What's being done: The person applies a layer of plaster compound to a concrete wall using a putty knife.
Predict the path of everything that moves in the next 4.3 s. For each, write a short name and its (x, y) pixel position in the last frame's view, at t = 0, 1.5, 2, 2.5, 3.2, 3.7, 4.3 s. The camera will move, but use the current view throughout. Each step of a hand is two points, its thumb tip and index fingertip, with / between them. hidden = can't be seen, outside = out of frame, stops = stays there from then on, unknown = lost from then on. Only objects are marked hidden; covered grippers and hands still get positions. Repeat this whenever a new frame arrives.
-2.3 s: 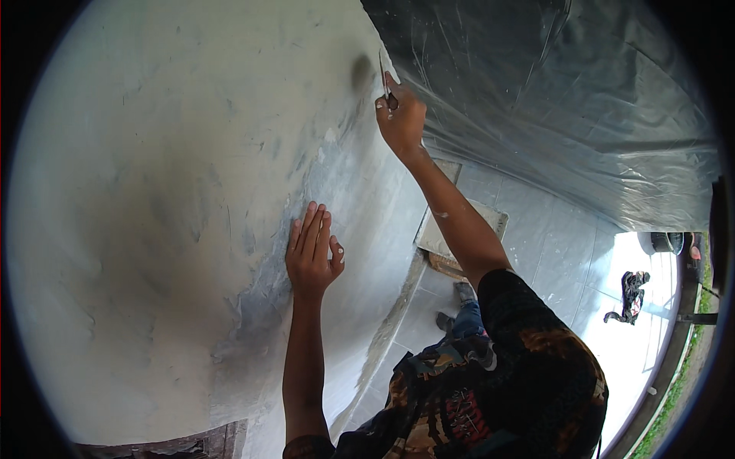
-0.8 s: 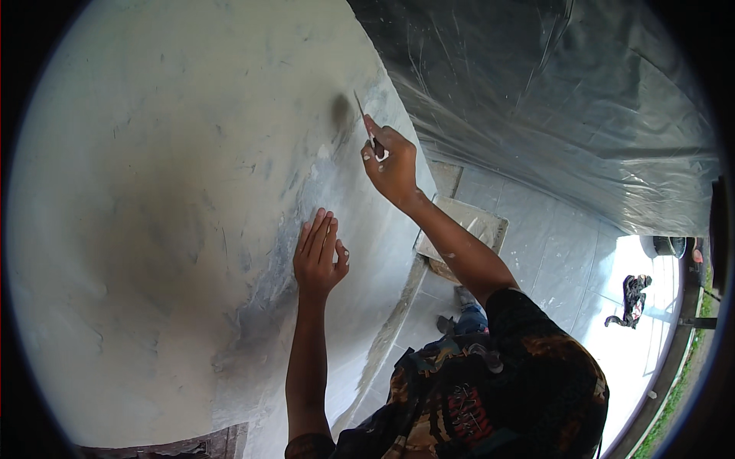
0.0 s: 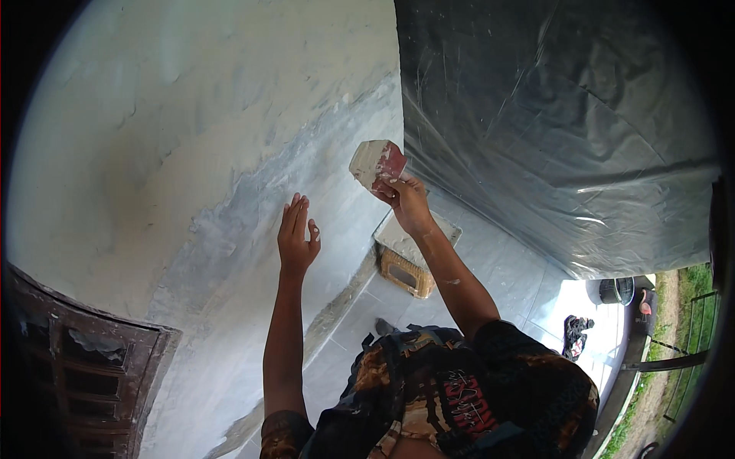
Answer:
red plaster-smeared putty knife: (378, 166) (409, 300) (434, 252) (427, 255) (415, 262) (412, 264) (425, 241)
left hand: (308, 221)/(308, 201) (348, 317)/(342, 297) (374, 261)/(368, 247) (388, 258)/(382, 246) (393, 269)/(388, 258) (392, 277)/(387, 267) (391, 268)/(383, 255)
right hand: (385, 181)/(377, 175) (412, 311)/(407, 302) (432, 256)/(430, 251) (432, 256)/(433, 250) (422, 264)/(421, 260) (419, 265)/(416, 258) (431, 243)/(428, 239)

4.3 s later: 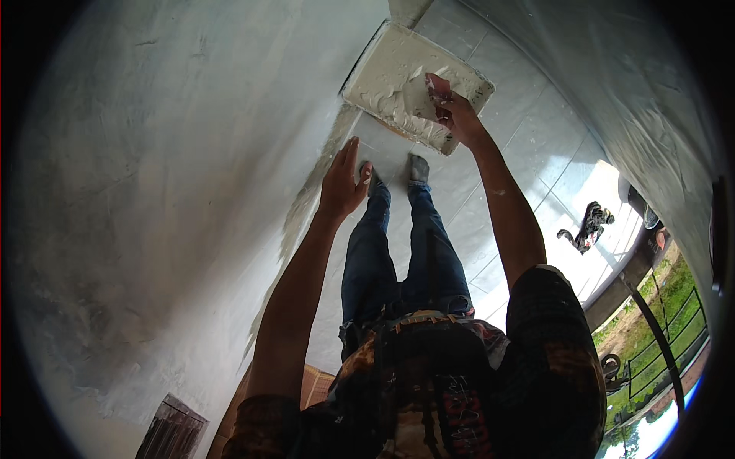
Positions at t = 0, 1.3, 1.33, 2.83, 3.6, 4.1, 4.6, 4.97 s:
right hand: (436, 102)/(430, 92) outside outside unknown

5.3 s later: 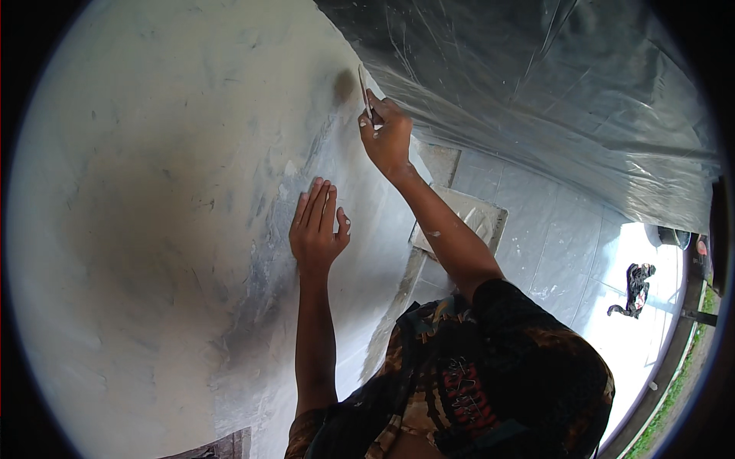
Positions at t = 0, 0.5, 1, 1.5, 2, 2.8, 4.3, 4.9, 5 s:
red plaster-smeared putty knife: (365, 93) (365, 75) (357, 63) (353, 60) (342, 61) (362, 68) (361, 84) (334, 132) (347, 127)
right hand: (362, 122)/(366, 92) (361, 104)/(366, 75) (354, 96)/(357, 67) (356, 89)/(360, 62) (347, 92)/(348, 62) (361, 102)/(366, 72) (362, 112)/(366, 84) (345, 158)/(343, 125) (350, 155)/(348, 122)

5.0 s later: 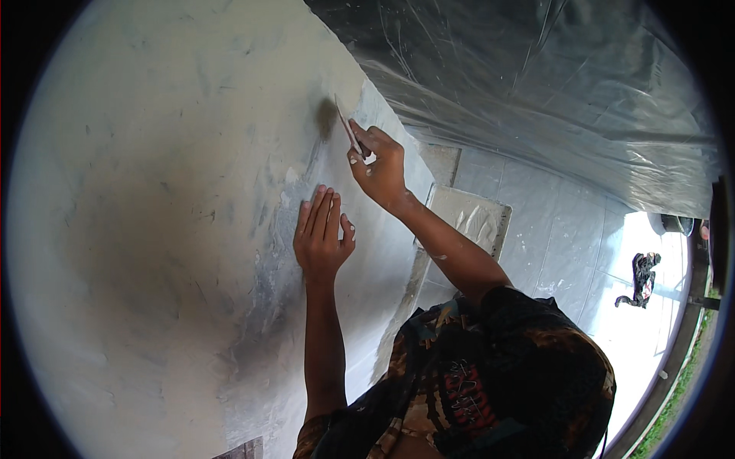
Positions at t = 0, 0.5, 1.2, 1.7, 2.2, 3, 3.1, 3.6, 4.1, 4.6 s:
red plaster-smeared putty knife: (348, 127) (372, 99) (353, 99) (344, 114) (339, 128) (341, 90) (329, 123) (335, 133) (354, 129) (358, 145)
right hand: (353, 156)/(350, 123) (371, 127)/(373, 98) (360, 126)/(359, 98) (352, 144)/(350, 112) (348, 157)/(342, 125) (350, 119)/(350, 86) (340, 155)/(335, 119) (347, 156)/(343, 121) (359, 153)/(357, 121) (362, 173)/(354, 155)

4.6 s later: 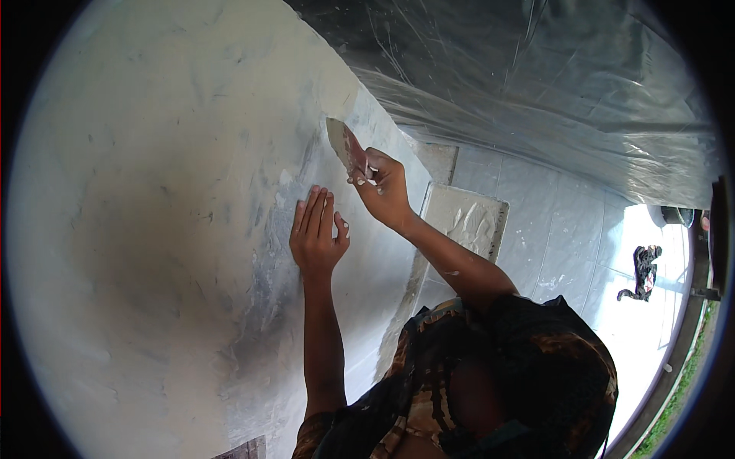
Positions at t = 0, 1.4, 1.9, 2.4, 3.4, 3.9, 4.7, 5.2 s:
red plaster-smeared putty knife: (347, 148) (462, 263) (472, 262) (485, 269) (461, 251) (462, 252) (469, 242) (488, 228)
left hand: (331, 212)/(330, 195) (431, 297)/(429, 285) (431, 302)/(428, 291) (430, 307)/(427, 296) (436, 303)/(433, 292) (434, 300)/(431, 289) (432, 301)/(429, 291) (423, 290)/(418, 277)
right hand: (352, 175)/(344, 158) (464, 269)/(463, 267) (471, 268)/(469, 266) (494, 276)/(491, 271) (469, 252)/(462, 247) (470, 252)/(467, 249) (477, 246)/(474, 241) (488, 233)/(484, 229)

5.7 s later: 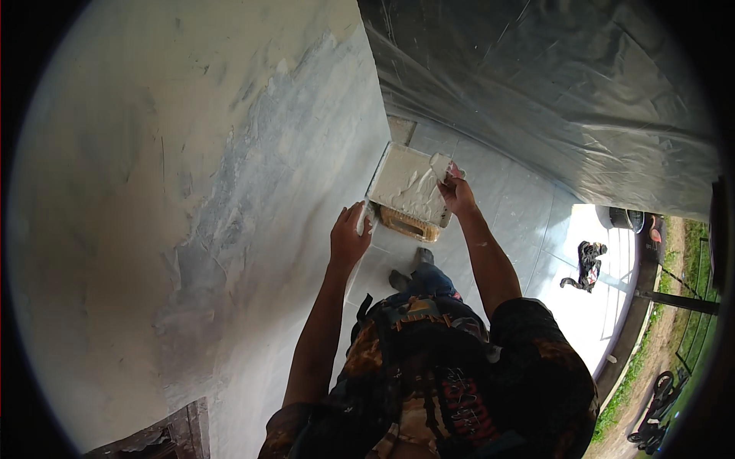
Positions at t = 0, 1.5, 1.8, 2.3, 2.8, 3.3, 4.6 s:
red plaster-smeared putty knife: (446, 171) (364, 48) (350, 69) (356, 53) (360, 44) (364, 42) (367, 43)
left hand: (366, 218)/(362, 202) (322, 121)/(329, 102) (323, 123)/(329, 105) unknown
right hand: (448, 175)/(443, 171) (360, 69)/(366, 51) (350, 87)/(353, 68) (352, 78)/(357, 57) (352, 73)/(359, 52) (358, 67)/(366, 47) (358, 68)/(366, 49)

